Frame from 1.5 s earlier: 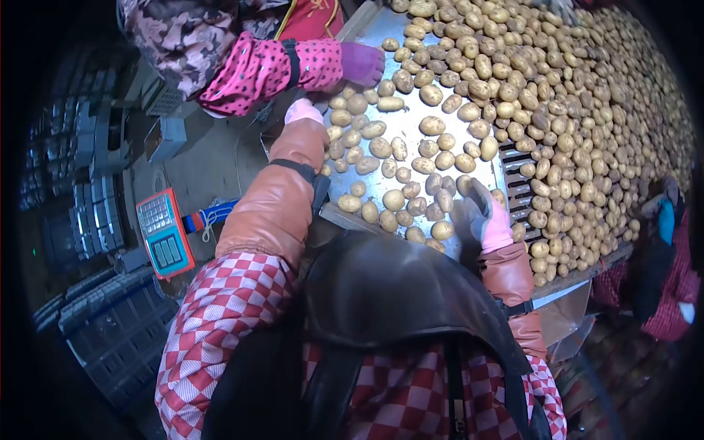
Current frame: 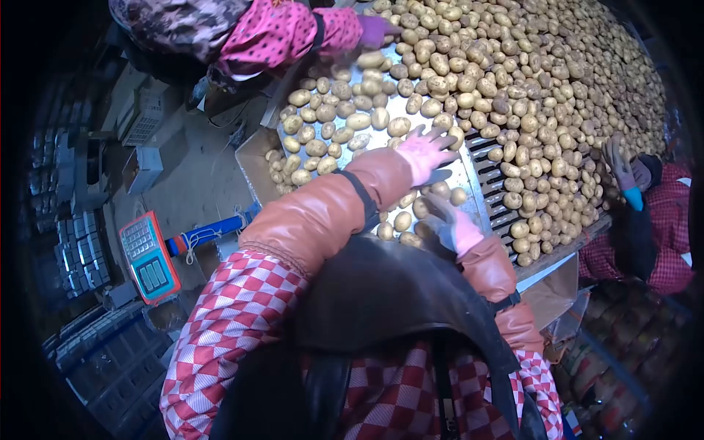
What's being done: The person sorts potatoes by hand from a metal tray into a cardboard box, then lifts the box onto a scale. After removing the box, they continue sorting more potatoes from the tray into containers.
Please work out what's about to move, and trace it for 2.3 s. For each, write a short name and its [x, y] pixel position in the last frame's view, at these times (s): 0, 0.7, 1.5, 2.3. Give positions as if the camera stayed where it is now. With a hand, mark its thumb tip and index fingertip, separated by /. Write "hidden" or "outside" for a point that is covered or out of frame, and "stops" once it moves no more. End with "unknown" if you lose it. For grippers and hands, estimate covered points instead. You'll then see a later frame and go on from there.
handful of yellow potatoes: [436, 139] [364, 102] [302, 169] [275, 156]
small bunch of potatoes: [418, 209] [412, 211] [412, 211] [383, 207]
left hand: [445, 166]/[456, 154] [395, 112]/[389, 91] [338, 190]/[336, 177] [369, 122]/[368, 120]
right hand: [432, 220]/[437, 194] [465, 197]/[466, 182] [452, 236]/[473, 212] [415, 199]/[414, 184]

